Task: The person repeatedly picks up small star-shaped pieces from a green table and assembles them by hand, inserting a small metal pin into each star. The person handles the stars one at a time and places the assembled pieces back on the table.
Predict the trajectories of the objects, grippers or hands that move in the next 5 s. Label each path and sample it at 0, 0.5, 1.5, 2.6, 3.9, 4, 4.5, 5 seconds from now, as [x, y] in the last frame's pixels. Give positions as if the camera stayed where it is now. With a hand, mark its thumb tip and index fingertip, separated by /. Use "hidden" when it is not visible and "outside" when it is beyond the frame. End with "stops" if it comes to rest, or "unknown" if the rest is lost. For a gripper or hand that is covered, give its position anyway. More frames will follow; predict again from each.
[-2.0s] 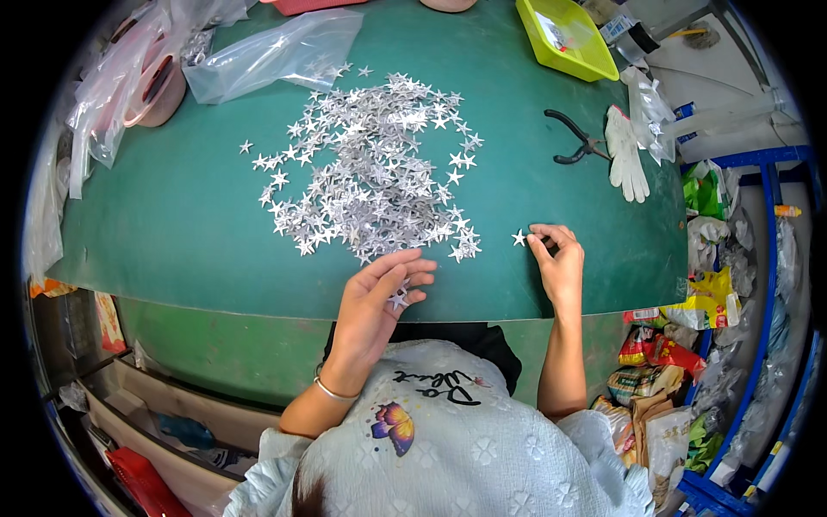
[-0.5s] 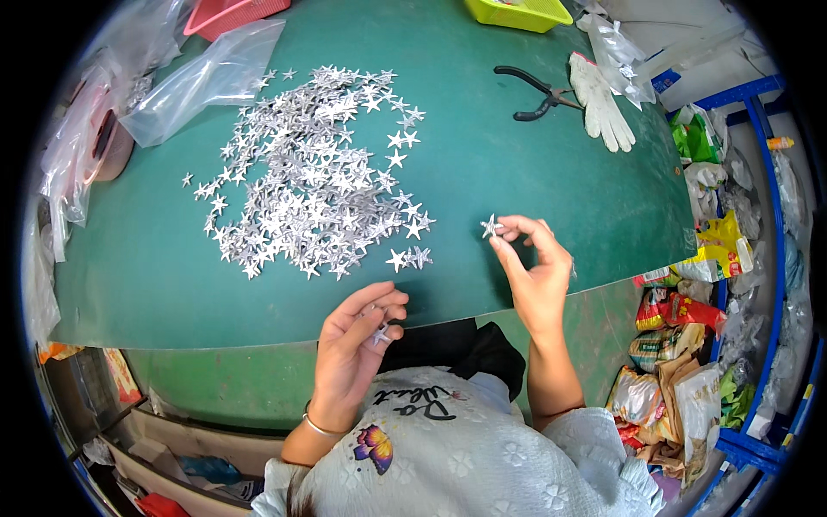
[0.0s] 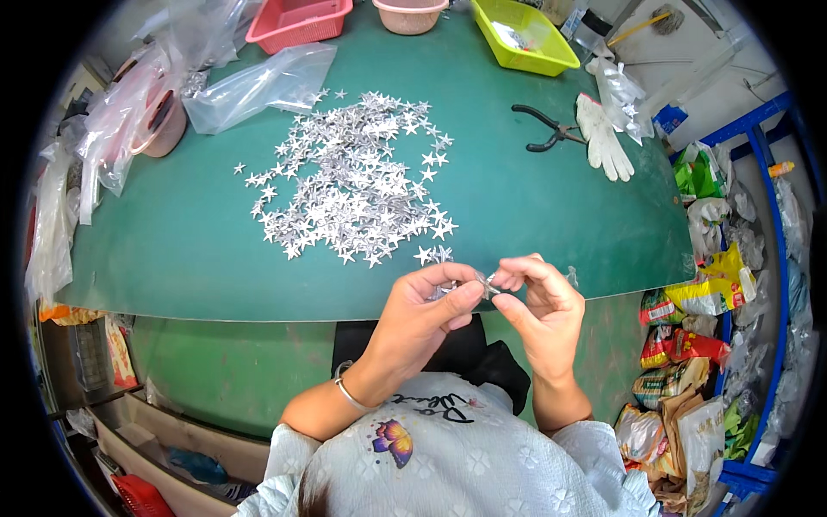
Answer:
silver star: [487, 284] [481, 265] hidden hidden hidden hidden hidden hidden
left hand: [472, 288]/[482, 281] [460, 274]/[472, 264] [277, 138]/[289, 137] [306, 159]/[316, 161] [329, 152]/[332, 147] [327, 147]/[331, 146] [357, 126]/[366, 132] [392, 98]/[395, 92]
right hand: [491, 299]/[499, 271] [489, 278]/[495, 270] outside outside [443, 135]/[442, 123] [434, 146]/[437, 125] [424, 145]/[427, 135] [419, 106]/[412, 108]

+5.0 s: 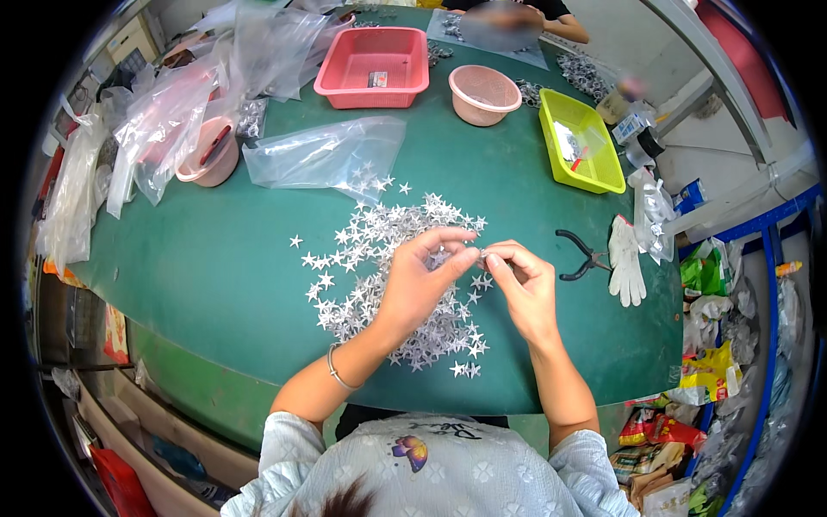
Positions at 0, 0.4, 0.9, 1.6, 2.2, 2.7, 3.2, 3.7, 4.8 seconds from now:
handful of silver stars: hidden hidden hidden hidden hidden hidden [420, 400] hidden [429, 434]
silver star: [481, 256] [468, 264] [438, 257] [433, 259] [428, 260] hidden hidden hidden hidden
silver star: hidden hidden hidden hidden hidden hidden hidden [499, 366] [476, 427]
left hand: [470, 253]/[472, 241] [460, 262]/[463, 267] [432, 263]/[437, 254] [426, 264]/[431, 265] [423, 262]/[430, 261] [413, 284]/[425, 282] [424, 377]/[438, 371] [451, 394]/[459, 385] [463, 431]/[466, 424]
right hand: [489, 259]/[482, 256] [505, 239]/[498, 243] [516, 154]/[515, 146] [533, 71]/[540, 62] [567, 198]/[561, 185] [573, 325]/[581, 309] [504, 297]/[505, 290] [503, 369]/[501, 362] [479, 426]/[483, 426]

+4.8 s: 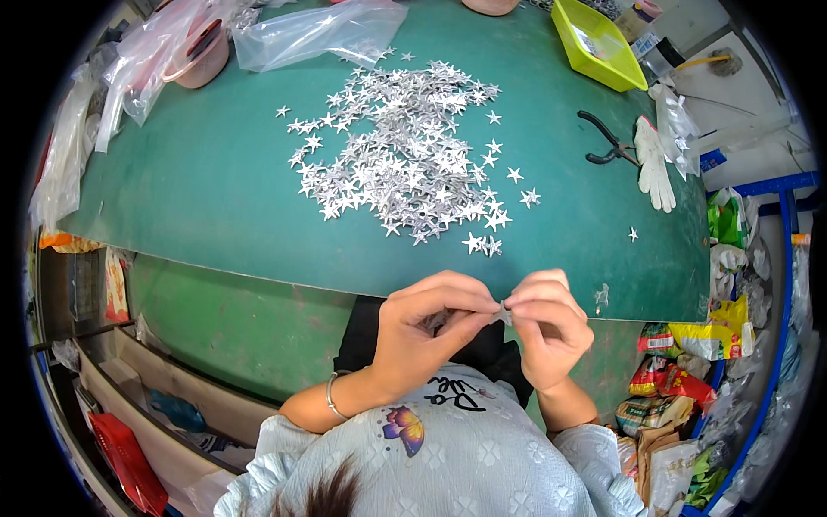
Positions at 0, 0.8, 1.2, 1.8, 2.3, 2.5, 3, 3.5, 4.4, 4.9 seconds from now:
handful of silver stars: [435, 321] [435, 321] [433, 313] [425, 306] [424, 307] [424, 307] [419, 291] [416, 288] [425, 299] [423, 298]
silver star: [503, 310] [500, 321] [490, 303] [484, 294] [462, 290] hidden hidden hidden hidden hidden
silver star: [473, 242] [473, 242] [473, 242] [473, 242] [473, 242] [473, 242] [473, 242] [475, 267] [474, 285] [471, 286]
left hand: [484, 317]/[489, 305] [484, 344]/[489, 305] [475, 310]/[482, 298] [460, 292]/[477, 298] [445, 281]/[460, 293] [427, 281]/[450, 285] [431, 273]/[446, 261] [447, 282]/[453, 262] [455, 293]/[462, 295] [455, 292]/[458, 298]
right hand: [506, 311]/[512, 308] [510, 309]/[511, 314] [498, 314]/[498, 314] [490, 310]/[498, 301] [513, 269]/[513, 262] [519, 233]/[519, 215] [509, 240]/[514, 218] [483, 273]/[481, 263] [492, 284]/[481, 293] [493, 287]/[480, 295]

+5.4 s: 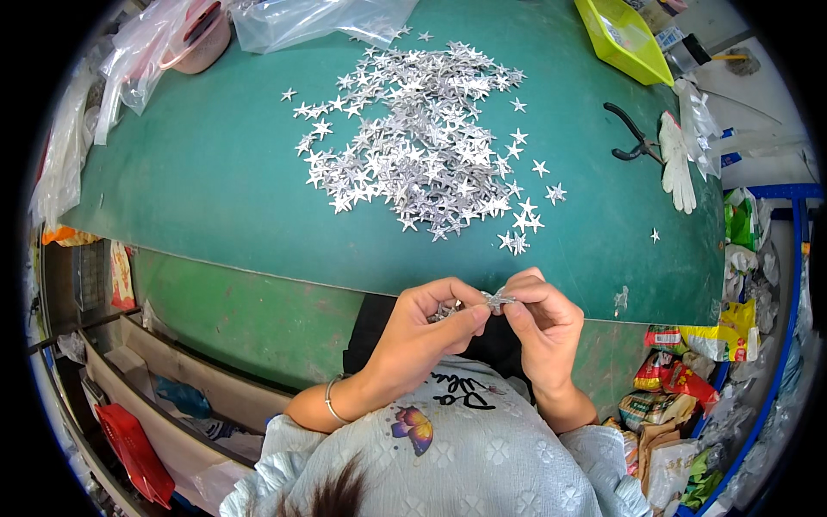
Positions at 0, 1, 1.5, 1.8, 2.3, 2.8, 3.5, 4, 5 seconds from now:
handful of silver stars: [445, 310] [449, 305] [450, 303] [452, 301] [451, 303] [469, 308] [461, 309] [462, 307] [470, 307]
silver star: [496, 301] [485, 300] [542, 276] [547, 274] [547, 277] [518, 308] [511, 315] [512, 311] [508, 304]
left hand: [479, 310]/[481, 313] [471, 300]/[482, 307] [485, 294]/[490, 299] [484, 294]/[491, 299] [484, 297]/[490, 302] [506, 310]/[509, 303] [503, 305]/[503, 314] [499, 300]/[505, 311] [497, 302]/[501, 305]
right hand: [500, 308]/[501, 295] [510, 301]/[504, 288] [551, 278]/[554, 276] [571, 276]/[575, 267] [548, 287]/[557, 270] [528, 308]/[532, 300] [523, 324]/[517, 311] [528, 319]/[518, 310] [532, 284]/[538, 267]

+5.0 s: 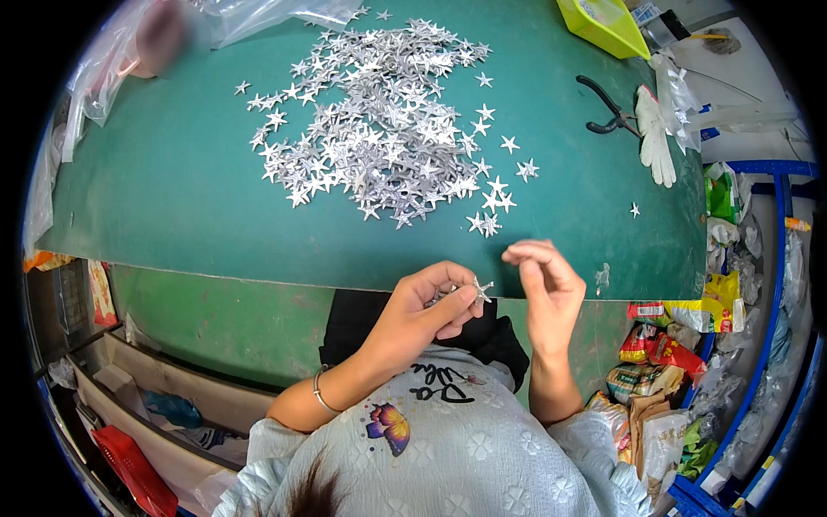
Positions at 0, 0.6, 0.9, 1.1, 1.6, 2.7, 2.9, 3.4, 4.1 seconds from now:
handful of silver stars: [442, 296] [446, 297] [447, 299] [437, 290] [429, 299] [430, 286] [429, 289] [431, 289] [422, 298]
silver star: hidden [509, 242] [500, 275] [489, 283] [486, 300] hidden hidden hidden hidden
silver star: hidden [488, 227] [488, 227] [488, 227] [488, 227] [483, 283] [483, 285] [483, 286] hidden
left hand: [470, 289]/[475, 292] [442, 268]/[459, 278] [457, 271]/[472, 273] [478, 294]/[483, 269] [472, 299]/[472, 299] [468, 289]/[472, 275] [469, 289]/[472, 283] [468, 288]/[470, 282] [429, 257]/[445, 267]
right hand: [507, 267]/[512, 250] [514, 249]/[518, 243] [499, 285]/[502, 276] [500, 290]/[504, 282] [488, 302]/[483, 297] [497, 278]/[491, 276] [493, 282]/[491, 279] [491, 284]/[483, 290] [494, 233]/[497, 229]

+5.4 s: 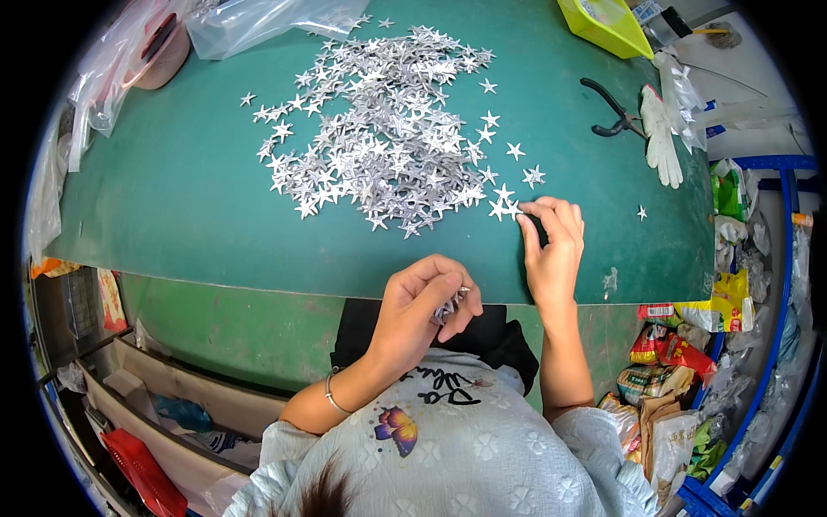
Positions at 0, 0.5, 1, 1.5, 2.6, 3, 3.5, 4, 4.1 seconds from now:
handful of silver stars: [450, 305] [440, 281] [439, 290] [444, 302] [449, 294] [441, 289] [441, 294] [429, 295] [441, 302]
silver star: [513, 209] [500, 264] [495, 278] [500, 295] hidden hidden hidden hidden hidden
silver star: [499, 209] [499, 209] [499, 209] [499, 209] [502, 233] [495, 276] [494, 282] [475, 295] [463, 301]
left hand: [453, 271]/[467, 286] [475, 278]/[479, 262] [475, 283]/[478, 288] [486, 300]/[490, 287] [467, 268]/[482, 268] [478, 285]/[483, 281] [483, 296]/[484, 272] [460, 283]/[462, 298] [453, 280]/[458, 301]
right hand: [526, 219]/[530, 212] [507, 267]/[509, 268] [506, 281]/[512, 285] [507, 286]/[509, 293] [511, 244]/[515, 237] [503, 281]/[502, 280] [502, 283]/[506, 284] [507, 257]/[512, 255] [515, 222]/[521, 212]

